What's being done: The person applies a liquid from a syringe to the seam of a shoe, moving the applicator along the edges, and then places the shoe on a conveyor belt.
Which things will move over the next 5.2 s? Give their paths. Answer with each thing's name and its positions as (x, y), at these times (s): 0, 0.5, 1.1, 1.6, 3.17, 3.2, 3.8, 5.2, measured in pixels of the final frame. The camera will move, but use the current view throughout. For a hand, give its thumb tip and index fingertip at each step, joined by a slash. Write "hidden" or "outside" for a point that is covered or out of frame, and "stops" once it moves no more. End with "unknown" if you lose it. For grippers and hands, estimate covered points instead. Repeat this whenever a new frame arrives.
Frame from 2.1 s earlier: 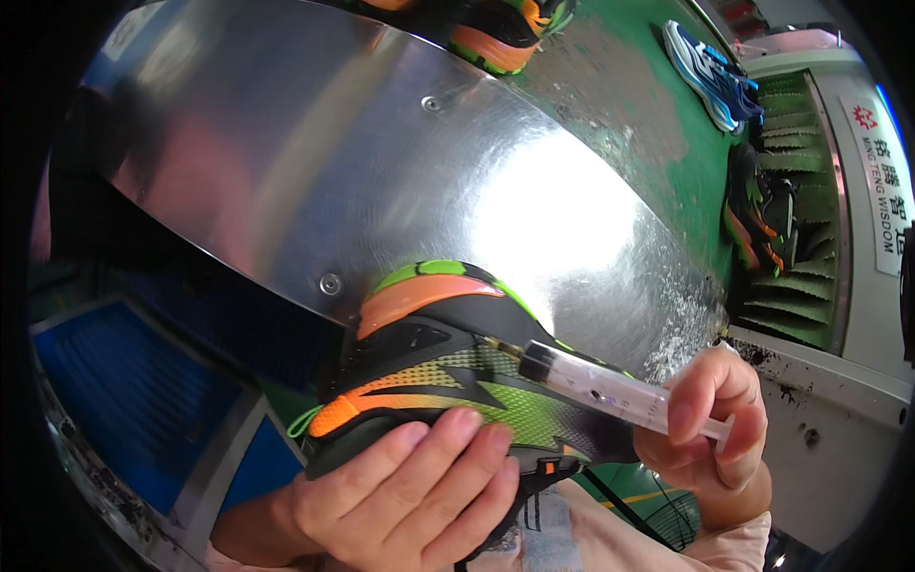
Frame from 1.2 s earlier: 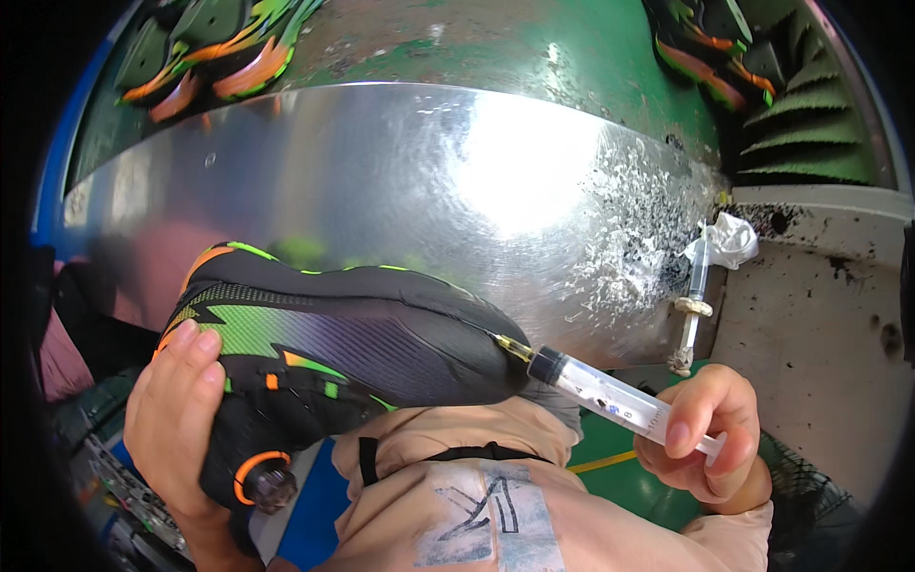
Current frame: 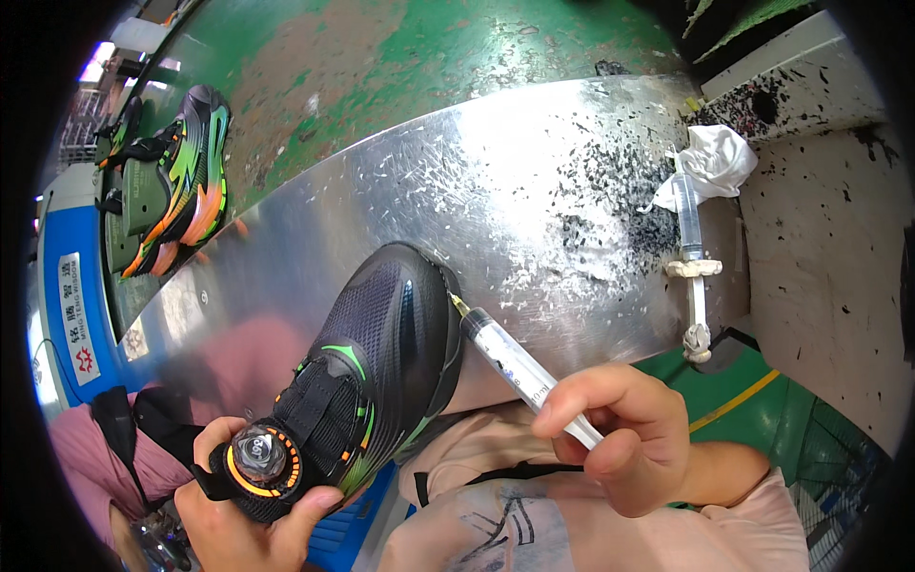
black, green and orange sneaker: (357, 379) (350, 423) (354, 418) (296, 430) (296, 401) (296, 402) (334, 430) (325, 409)
slim syringe with black collar and brass tip: (522, 369) (484, 458) (480, 503) (501, 282) stops
large syringe with tape-wrapped plunger: (692, 257) (692, 257) (692, 257) (683, 259) (340, 427) (341, 439) (535, 492) outside
left hand: (333, 491)/(251, 425) (317, 488)/(272, 450) (310, 445)/(260, 412) (250, 504)/(177, 427) (360, 508)/(364, 484) (361, 508)/(365, 485) (374, 506)/(370, 495) (371, 515)/(370, 505)
right hand: (582, 463)/(532, 401) (494, 549)/(479, 494) outside/(478, 530) (664, 314)/(679, 272) unknown

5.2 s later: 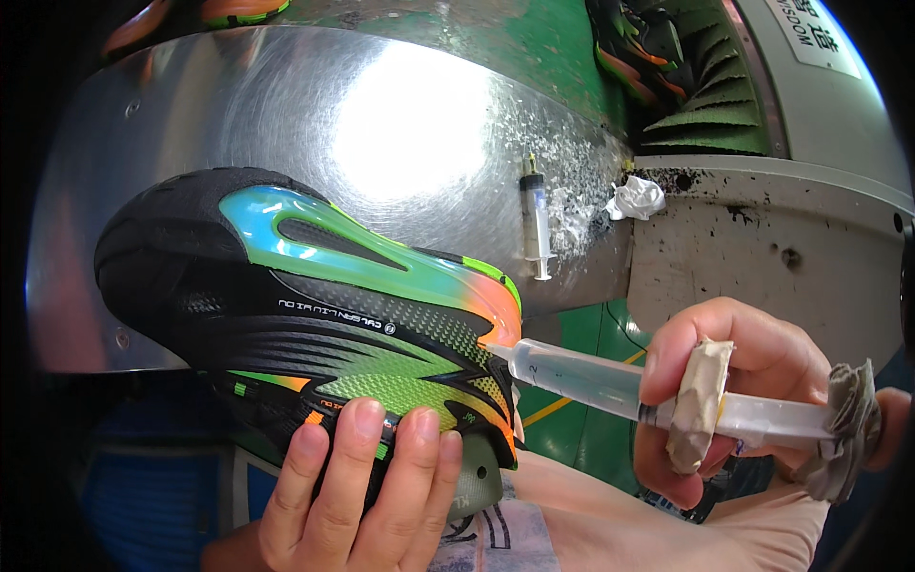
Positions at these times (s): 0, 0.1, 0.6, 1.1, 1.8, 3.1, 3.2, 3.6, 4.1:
black, green and orange sneaker: (315, 315) (316, 315) (330, 341) (380, 295) (415, 198) hidden hidden hidden hidden
black, green and orange sneaker: (243, 10) (243, 10) (243, 10) (243, 10) (243, 10) (295, 97) (273, 110) (353, 181) (223, 331)
large syringe with tape-wrapped plunger: (665, 400) (669, 401) (646, 397) (626, 325) (645, 308) (605, 275) (613, 286) (630, 292) (696, 261)
left hand: (404, 470)/(420, 446) (407, 471)/(423, 447) (421, 484)/(412, 453) (419, 320)/(459, 211) (535, 143)/(503, 27) (161, 238)/outside (144, 186)/outside (122, 361)/outside (336, 461)/(357, 431)

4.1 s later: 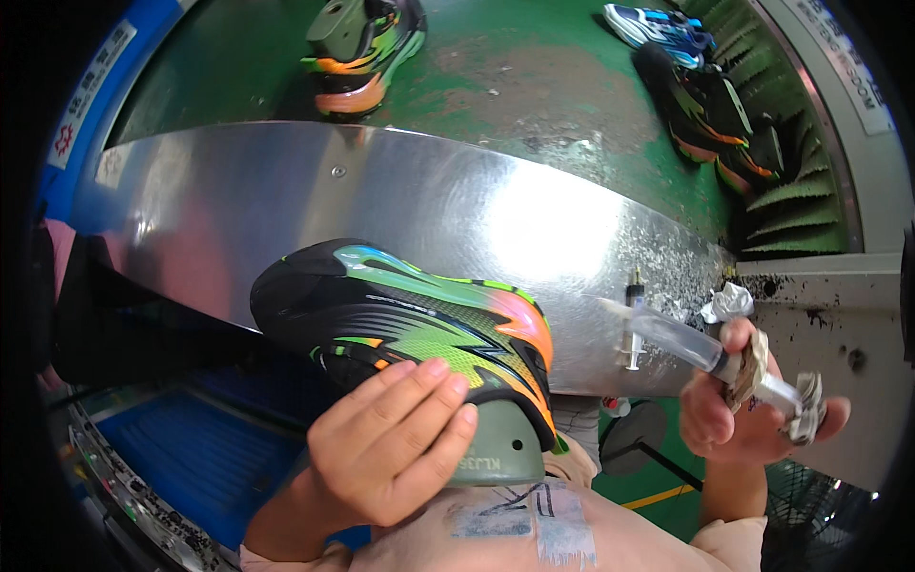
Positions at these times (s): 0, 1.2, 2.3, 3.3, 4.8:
black, green and orange sneaker: (407, 336) (400, 355) (403, 368) (400, 349) (559, 270)
large syringe with tape-wrapped plunger: (722, 360) (601, 387) (522, 447) (582, 468) (671, 355)
left hand: (439, 433)/(462, 415) (436, 466)/(450, 456) (434, 482)/(451, 467) (439, 473)/(454, 460) (508, 231)/(503, 141)
right hand: (854, 415)/(726, 324) (786, 390)/(580, 369) (493, 437)/(551, 415) unknown

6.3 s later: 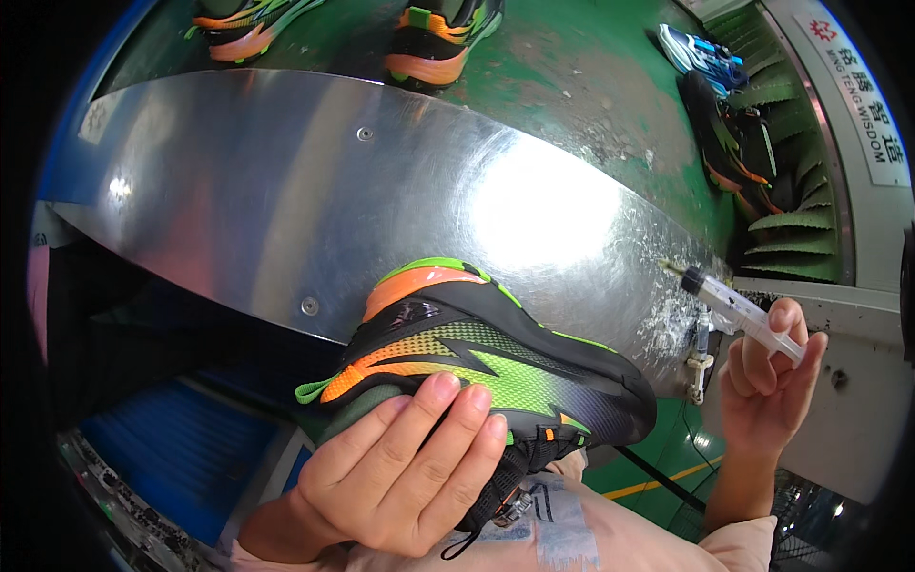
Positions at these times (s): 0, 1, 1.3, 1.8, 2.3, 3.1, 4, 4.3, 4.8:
black, green and orange sneaker: (479, 372) (429, 374) (441, 380) (472, 391) (441, 364) (456, 333) (500, 337) (508, 338) (488, 327)
slim syringe with black collar and brass tip: (741, 312) (539, 360) (588, 398) (696, 442) (715, 394) (709, 365) (680, 414) (668, 431) (741, 370)
left hand: (462, 446)/(483, 421) (447, 463)/(476, 443) (430, 470)/(449, 447) (416, 455)/(425, 430) (440, 404)/(463, 302) (564, 430)/(511, 327) (575, 417)/(549, 401) (578, 413)/(556, 394) (540, 406)/(491, 364)
right hand: (825, 331)/(772, 325) (712, 410)/(596, 398) (723, 442)/(628, 434) (764, 506)/(710, 480) (752, 432)/(696, 430) (711, 426)/(685, 401) (664, 485)/(656, 451) (652, 512)/(639, 476) (705, 416)/(727, 366)

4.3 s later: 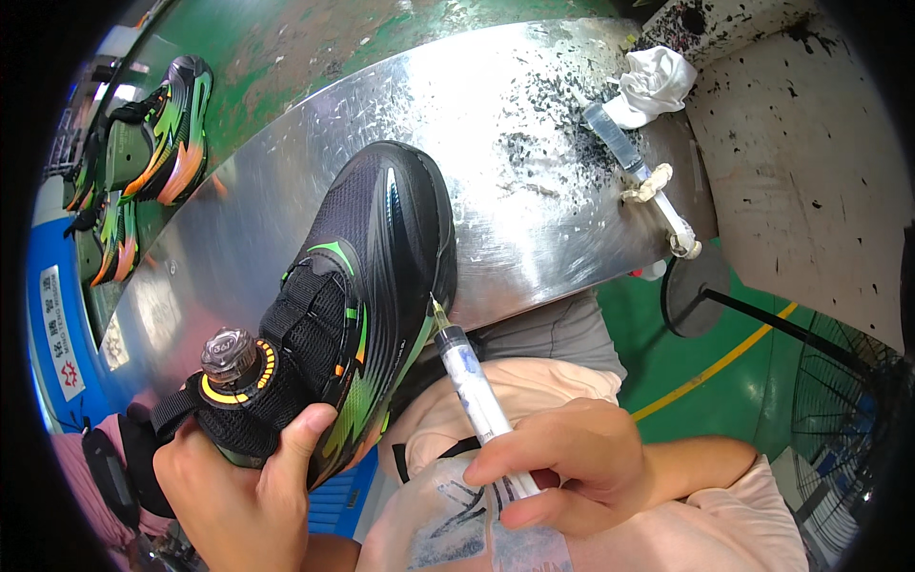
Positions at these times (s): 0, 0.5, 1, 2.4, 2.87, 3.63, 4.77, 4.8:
black, green and orange sneaker: (343, 315) (314, 321) (316, 329) (165, 137) (120, 187) stops
black, green and orange sneaker: (112, 236) (112, 236) (112, 236) (112, 236) (199, 295) (205, 366) (191, 404) (193, 402)
slim syringe with black collar and brass tip: (479, 393) (615, 184) (398, 105) (531, 191) (561, 208) hidden (154, 379) (155, 378)
left hand: (296, 404)/(248, 397) (258, 407)/(230, 384) (279, 447)/(246, 427) (148, 162)/(138, 170) (173, 383)/(142, 334) (225, 375)/(186, 357) (243, 446)/(230, 430) (243, 447)/(231, 430)
right hand: (501, 531)/(471, 469) (535, 352)/(573, 195) (353, 182)/(379, 98) (528, 284)/(515, 236) (568, 259)/(553, 224) (574, 168)/(552, 153) (91, 385)/(151, 375) (92, 392)/(153, 376)

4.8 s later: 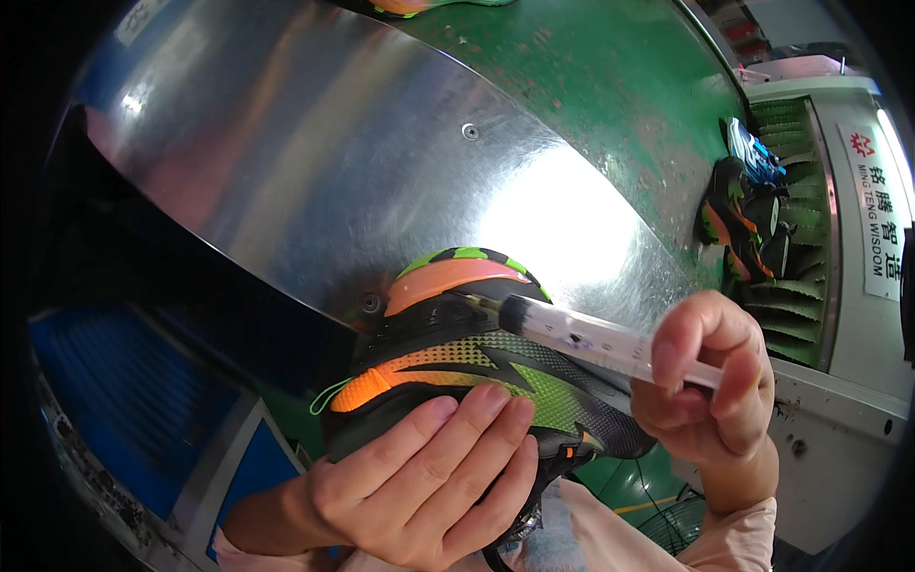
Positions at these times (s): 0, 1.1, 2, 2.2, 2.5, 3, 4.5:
black, green and orange sneaker: (479, 372) (546, 390) (556, 352) (581, 360) (611, 373) (631, 385) (586, 385)
slim syringe with black collar and brass tip: (586, 336) (689, 447) (689, 389) (690, 391) (686, 405) (670, 430) (699, 306)
left hand: (493, 465)/(516, 443) (514, 453)/(518, 392) (597, 457)/(592, 362) (612, 451)/(626, 398) (632, 452)/(639, 417) (645, 444)/(638, 418) (560, 476)/(544, 444)
right hand: (769, 364)/(639, 360) (751, 473)/(697, 470) (709, 427)/(680, 405) (705, 429)/(680, 409) (695, 445)/(677, 423) (663, 480)/(664, 451) (693, 329)/(707, 300)

